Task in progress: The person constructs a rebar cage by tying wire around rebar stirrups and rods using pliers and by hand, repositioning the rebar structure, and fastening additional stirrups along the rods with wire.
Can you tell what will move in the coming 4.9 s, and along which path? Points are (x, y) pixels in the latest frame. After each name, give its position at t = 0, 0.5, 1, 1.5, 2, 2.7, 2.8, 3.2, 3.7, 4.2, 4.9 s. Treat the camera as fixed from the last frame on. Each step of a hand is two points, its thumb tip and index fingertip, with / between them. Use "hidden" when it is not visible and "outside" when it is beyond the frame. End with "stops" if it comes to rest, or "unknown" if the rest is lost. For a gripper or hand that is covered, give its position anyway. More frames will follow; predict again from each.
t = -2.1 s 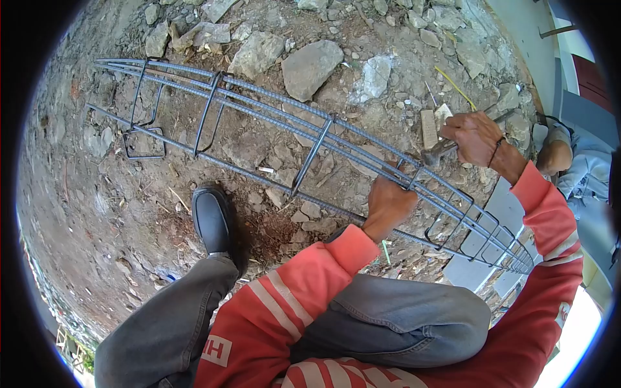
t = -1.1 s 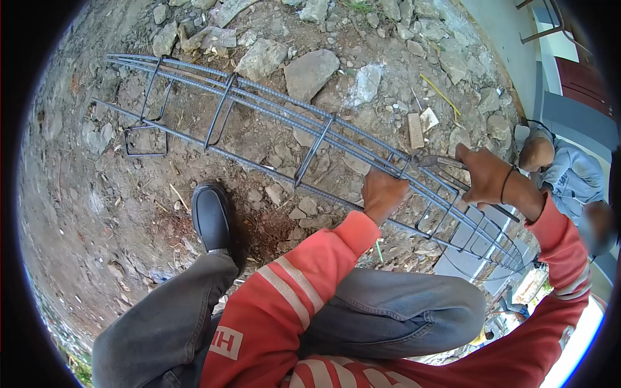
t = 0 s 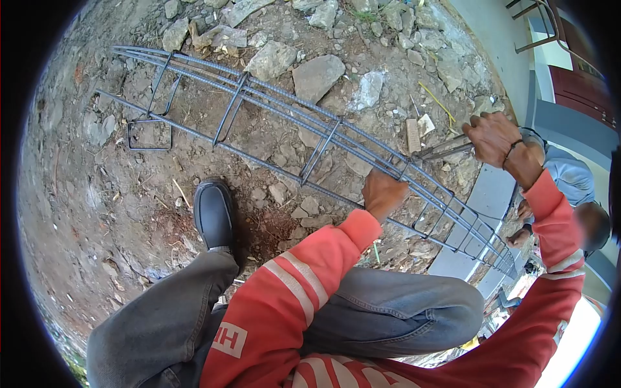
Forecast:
long-handled steel pliers: (448, 147) (451, 159) (452, 151) (454, 158) (455, 153) (453, 147) (453, 148) (456, 151) (455, 156) stops
thin dark tie wire: (471, 164) (461, 119) (480, 208) hidden hidden (460, 87) (460, 90) (457, 104) (454, 121) hidden hidden
right hand: (479, 141)/(474, 130) (484, 186)/(491, 178) (480, 155)/(477, 125) (487, 176)/(496, 167) (490, 167)/(489, 131) (484, 134)/(486, 124) (488, 135)/(488, 127) (488, 165)/(499, 155) (495, 170)/(485, 147) (496, 153)/(475, 129) (496, 166)/(493, 156)

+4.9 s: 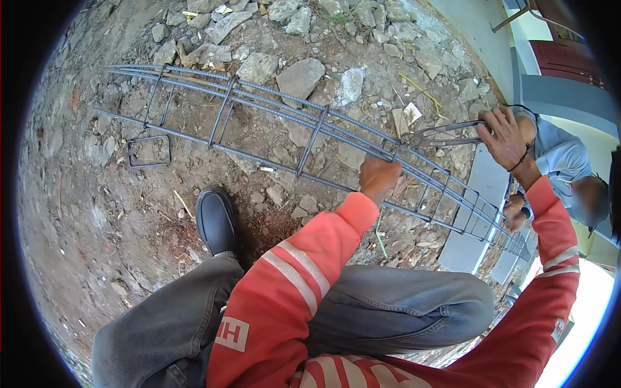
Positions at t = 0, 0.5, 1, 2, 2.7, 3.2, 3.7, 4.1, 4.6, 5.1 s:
steel rebar cage: (369, 148) (368, 149) (369, 149) (368, 150) (367, 151) (369, 148) (373, 149) (400, 166) stops
long-handled steel pliers: (442, 135) (443, 135) (442, 140) (441, 132) (441, 136) (442, 147) (465, 157) (516, 155) (575, 161) (410, 281)
thin dark tie wire: hidden hidden hidden hidden hidden (460, 124) hidden hidden hidden (521, 196)
left hand: (398, 162)/(388, 155) (392, 165)/(386, 155) (391, 165)/(387, 159) (389, 165)/(382, 155) (395, 165)/(381, 154) (391, 161)/(383, 156) (402, 164)/(390, 163) (533, 112)/(502, 81) (544, 78)/(545, 82) (587, 228)/(583, 235)
right hand: (484, 135)/(478, 126) (481, 135)/(477, 121) (484, 148)/(480, 135) (484, 128)/(475, 115) (481, 131)/(476, 122) (484, 176)/(476, 150) (494, 166)/(495, 177) (523, 199)/(510, 201) (573, 183)/(557, 143) (394, 302)/(403, 298)

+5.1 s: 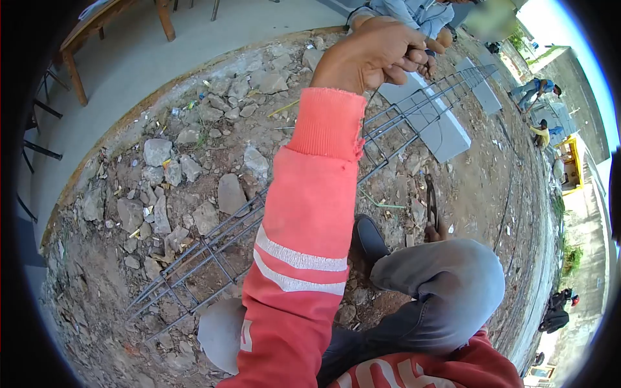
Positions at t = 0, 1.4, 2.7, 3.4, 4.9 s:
long-handled steel pliers: (431, 202) (419, 249) stops
thin dark tie wire: (367, 109) (399, 150) (365, 123) (364, 132) (362, 127)
left hand: (428, 44)/(437, 48) (309, 79)/(313, 79) (311, 150)/(319, 146) (348, 142)/(356, 141) (352, 122)/(350, 127)
right hand: (437, 225)/(440, 216) (474, 177)/(469, 177) (418, 77)/(416, 86) (403, 96)/(398, 99) (371, 131)/(372, 129)

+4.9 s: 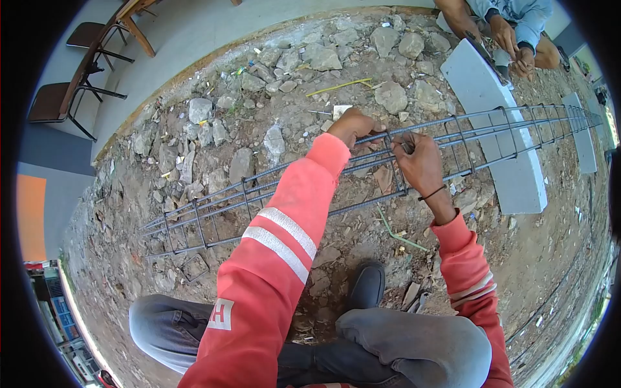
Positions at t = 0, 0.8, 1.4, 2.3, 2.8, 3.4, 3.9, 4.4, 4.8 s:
steel rebar cage: (354, 167) (354, 167) (354, 167) (354, 167) (354, 167) (356, 181) (356, 181) (345, 186) (331, 186)
thin dark tie wire: (390, 136) (388, 118) (386, 117) (390, 127) (390, 133) (390, 134) (390, 134) (388, 133) (392, 136)
right hand: (395, 146)/(402, 144) (393, 120)/(397, 115) (389, 127)/(383, 117) (400, 133)/(398, 135) (402, 154)/(409, 148) (402, 158)/(406, 151) (398, 161)/(406, 135) (412, 152)/(410, 150) (407, 150)/(403, 144)

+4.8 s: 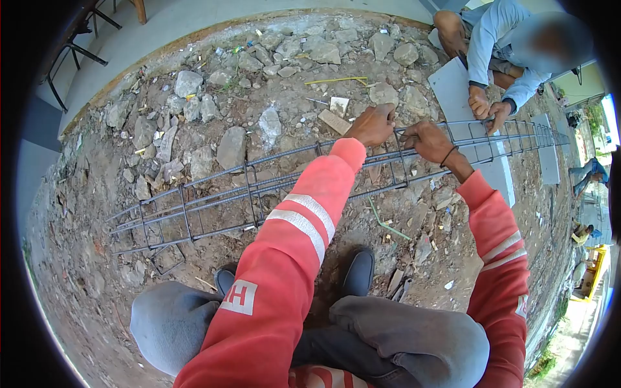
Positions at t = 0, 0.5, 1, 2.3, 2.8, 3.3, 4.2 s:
thin dark tie wire: (397, 130) (397, 127) (398, 128) (391, 122) (401, 123) (402, 199) (349, 128)
left hand: (393, 123)/(387, 122) (392, 123)/(387, 121) (390, 125)/(388, 122) (390, 130)/(383, 124) (391, 118)/(372, 102) (405, 123)/(396, 101) (393, 132)/(393, 105)
right hand: (410, 143)/(404, 138) (412, 126)/(409, 123) (410, 128)/(412, 126) (391, 104)/(395, 103) (418, 132)/(425, 133) (405, 117)/(394, 125) (403, 303)/(411, 294)

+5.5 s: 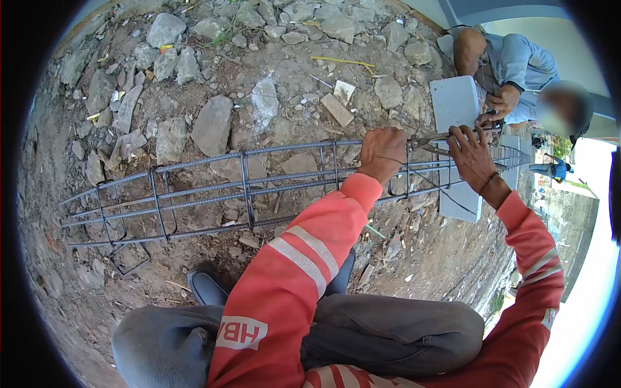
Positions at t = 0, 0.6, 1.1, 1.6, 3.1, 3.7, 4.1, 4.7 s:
long-handled steel pliers: (439, 144) (433, 134) (432, 136) (429, 137) (411, 111) (431, 125) (433, 120) (428, 115)
thin dark tie wire: (417, 173) (408, 155) (407, 158) (403, 161) (402, 159) (399, 170) stops
right hand: (455, 149)/(453, 139) (457, 136)/(450, 125) (458, 139)/(451, 128) (459, 150)/(448, 131) (424, 91)/(419, 88) (470, 125)/(458, 114) (468, 109)/(449, 90) (459, 97)/(440, 79)

